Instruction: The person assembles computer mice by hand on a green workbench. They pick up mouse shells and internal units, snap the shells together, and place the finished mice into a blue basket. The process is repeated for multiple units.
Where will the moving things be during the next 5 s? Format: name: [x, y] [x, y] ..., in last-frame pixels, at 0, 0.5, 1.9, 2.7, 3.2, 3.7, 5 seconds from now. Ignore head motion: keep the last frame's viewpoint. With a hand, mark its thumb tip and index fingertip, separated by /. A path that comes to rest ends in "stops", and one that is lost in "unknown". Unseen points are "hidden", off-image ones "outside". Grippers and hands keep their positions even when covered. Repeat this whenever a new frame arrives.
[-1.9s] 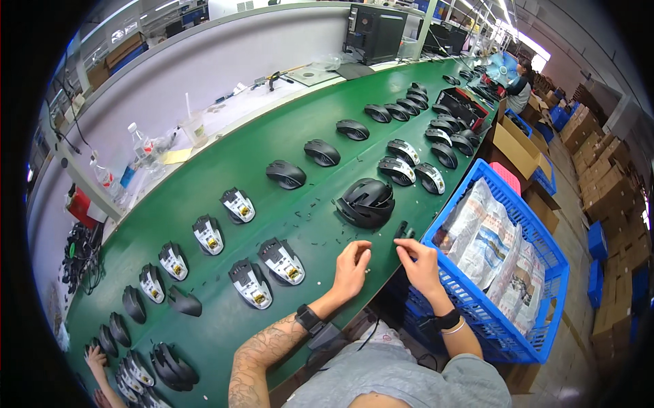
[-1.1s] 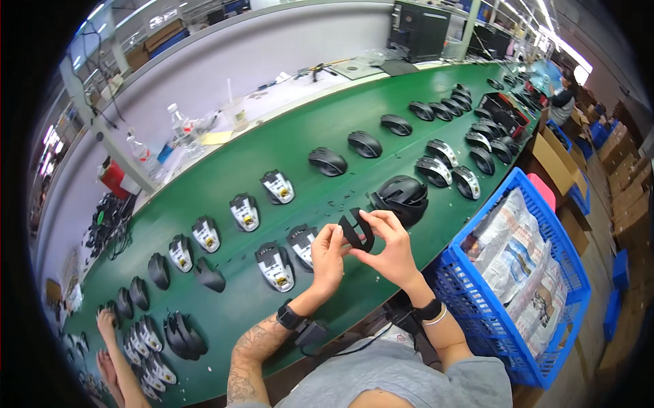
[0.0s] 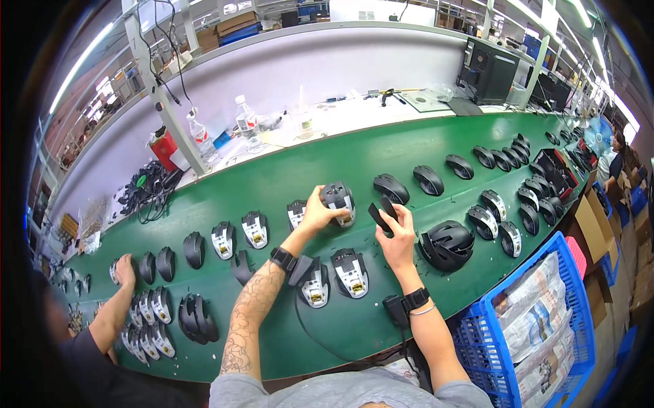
black mouse top cover: [383, 216] [351, 222] [352, 222] [374, 217] [366, 204] stops
black and silver mouse body: [338, 204] [342, 227] [348, 229] [371, 222] [365, 208] stops
left hand: [347, 211]/[333, 191] [332, 210]/[342, 209] [333, 207]/[345, 209] [353, 207]/[355, 211] [379, 256]/[363, 236] [368, 276]/[349, 244] [368, 263]/[358, 227]
right hand: [380, 227]/[381, 210] [353, 242]/[368, 217] [378, 226]/[376, 226] [378, 228]/[396, 211] [381, 231]/[388, 210] [372, 238]/[373, 224] [427, 242]/[430, 235]

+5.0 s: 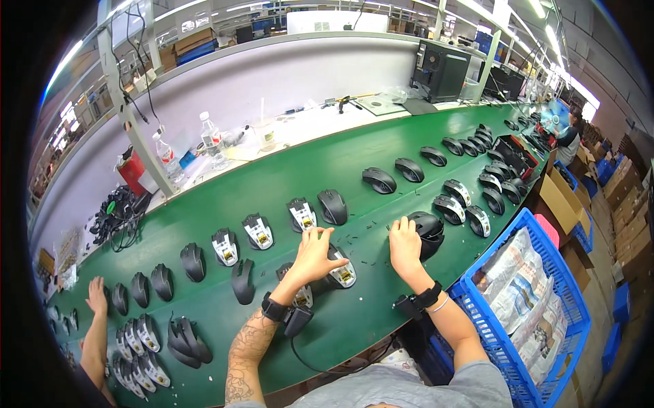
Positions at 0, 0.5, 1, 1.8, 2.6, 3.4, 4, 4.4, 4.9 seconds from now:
black mouse top cover: [424, 226] [378, 241] [330, 234] [337, 214] [329, 216] [323, 220] [309, 218] stops
black and silver mouse body: [301, 215] [301, 215] [301, 215] [320, 207] [314, 209] [319, 225] [307, 223] stops
left hand: [345, 262]/[329, 229] [352, 244]/[346, 234] [318, 216]/[326, 223] [332, 213]/[307, 193] [303, 196]/[311, 193] [329, 224]/[312, 208] [314, 220]/[292, 206] [315, 223]/[294, 209] [307, 216]/[303, 211]
right hand: [398, 235]/[400, 228] [381, 247]/[377, 230] [331, 250]/[335, 214] [343, 221]/[342, 203] [328, 228]/[340, 202] [324, 236]/[331, 210] [339, 216]/[328, 223] [341, 217]/[332, 227] [318, 241]/[327, 208]

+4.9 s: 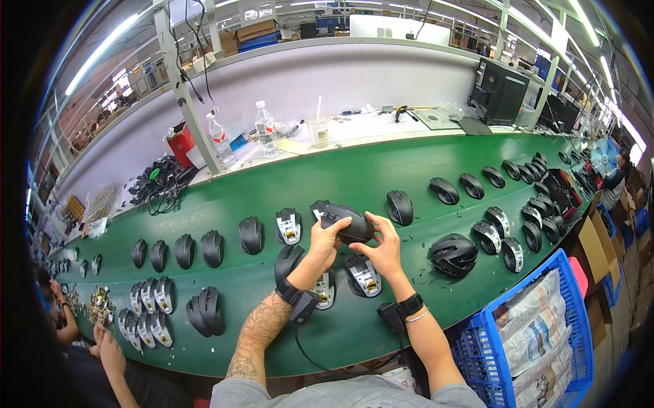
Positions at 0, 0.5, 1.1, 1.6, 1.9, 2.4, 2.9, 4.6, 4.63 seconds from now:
black mouse top cover: [346, 222] [353, 222] [355, 219] [377, 207] [382, 216] [386, 210] stops
black and silver mouse body: [344, 227] [351, 227] [352, 225] [374, 212] [380, 218] [385, 212] stops
black mouse top cover: [455, 250] [455, 250] [455, 250] [455, 250] [455, 250] [455, 250] [441, 228] [363, 222] [362, 222]
black and silver mouse body: [319, 209] [319, 209] [319, 209] [319, 209] [319, 209] [319, 209] [319, 209] [340, 225] [340, 225]
left hand: [346, 218]/[344, 213] [329, 207]/[344, 213] [323, 204]/[342, 214] [341, 210]/[357, 224] [346, 216]/[357, 224] [350, 217]/[358, 220] [364, 223]/[371, 223] [330, 206]/[338, 209] [327, 205]/[338, 208]
right hand: [353, 244]/[368, 214] [360, 244]/[369, 216] [365, 234]/[373, 220] [386, 219]/[388, 222] [380, 231]/[393, 217] [447, 243]/[439, 229] [448, 243]/[446, 218] [363, 236]/[373, 210] [359, 237]/[371, 211]

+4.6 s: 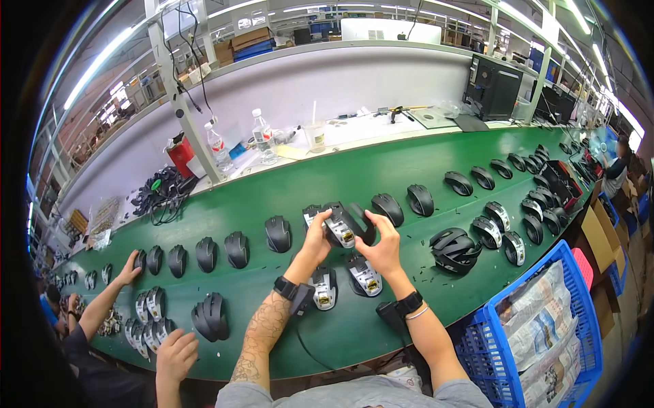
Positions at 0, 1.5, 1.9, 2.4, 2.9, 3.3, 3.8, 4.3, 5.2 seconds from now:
black mouse top cover: [360, 223] [341, 221] [345, 225] [357, 224] [365, 214] [380, 202] stops
black and silver mouse body: [339, 227] [339, 227] [343, 231] [355, 230] [364, 217] [379, 205] stops
black mouse top cover: [455, 245] [455, 245] [455, 245] [455, 245] [455, 245] [455, 245] [454, 225] [359, 213] [388, 215]
black and silver mouse body: [312, 215] [312, 215] [312, 215] [312, 215] [312, 215] [312, 215] [312, 215] [312, 215] [348, 214]
left hand: [326, 209]/[337, 211] [345, 223]/[338, 210] [322, 209]/[337, 216] [320, 205]/[350, 233] [335, 211]/[358, 234] [356, 212]/[371, 230] [364, 207]/[372, 219] [356, 207]/[363, 216] [363, 218]/[342, 190]
right hand: [358, 238]/[368, 212] [366, 228]/[361, 231] [351, 246]/[360, 216] [366, 230]/[367, 224] [369, 231]/[379, 213] [460, 234]/[447, 216] [459, 225]/[454, 204] [369, 228]/[372, 201] [384, 224]/[388, 209]

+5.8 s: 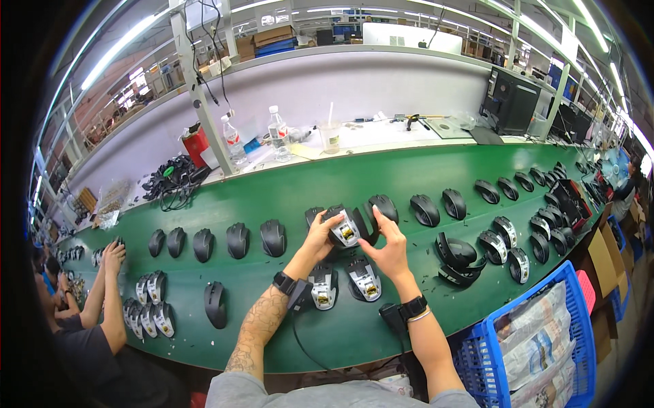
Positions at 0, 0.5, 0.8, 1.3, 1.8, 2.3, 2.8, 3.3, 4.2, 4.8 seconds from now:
black mouse top cover: [366, 224] [354, 228] [355, 227] [345, 221] [347, 224] [358, 224] [377, 216] [390, 202] stops
black and silver mouse body: [342, 227] [351, 233] [352, 232] [342, 228] [345, 231] [356, 230] [374, 221] [389, 204] stops
black mouse top cover: [327, 251] [327, 251] [327, 251] [327, 251] [327, 251] [327, 251] [327, 251] [343, 234] [363, 229] [377, 224]
left hand: [340, 214]/[335, 209] [349, 227]/[346, 216] [362, 235]/[349, 218] [349, 226]/[334, 210] [341, 221]/[340, 215] [322, 209]/[351, 225] [356, 242]/[345, 228] [345, 245]/[345, 229] [352, 224]/[349, 238] [345, 292]/[367, 260]
right hand: [363, 238]/[373, 211] [355, 246]/[368, 224] [358, 249]/[368, 226] [372, 230]/[361, 235] [375, 229]/[365, 238] [360, 240]/[370, 224] [381, 224]/[388, 226] [377, 230]/[391, 213] [357, 243]/[370, 220] [371, 236]/[378, 220]

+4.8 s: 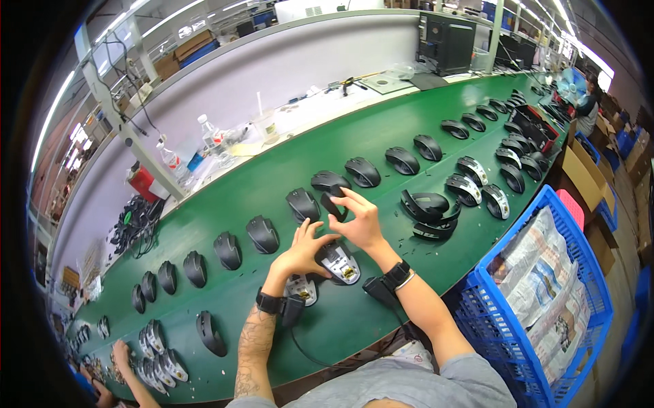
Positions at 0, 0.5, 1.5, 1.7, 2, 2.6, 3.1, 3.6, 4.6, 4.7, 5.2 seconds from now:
black mouse top cover: [334, 203] [334, 205] [321, 204] [308, 214] [316, 222] [309, 219] [314, 214] [311, 209] [306, 214] [305, 214] [312, 213]
black and silver mouse body: [338, 262] [319, 239] [291, 210] [302, 220] [311, 227] [306, 223] [310, 220] [308, 216] [304, 220] [303, 220] [310, 220]
left hand: [327, 279]/[338, 240] [305, 259]/[312, 215] [280, 207]/[289, 190] [285, 203]/[299, 192] [325, 224]/[314, 197] [307, 213]/[309, 199] [294, 205]/[306, 203] [285, 205]/[298, 200] [309, 213]/[299, 203] [302, 210]/[300, 204] [278, 202]/[306, 212]
right hand: [333, 216]/[335, 198] [335, 216]/[334, 198] [322, 224]/[329, 189] [316, 235]/[320, 204] [319, 237]/[322, 208] [317, 234]/[315, 202] [315, 228]/[320, 199] [321, 228]/[323, 202] [334, 209]/[329, 217] [328, 211]/[327, 209] [320, 226]/[327, 207]

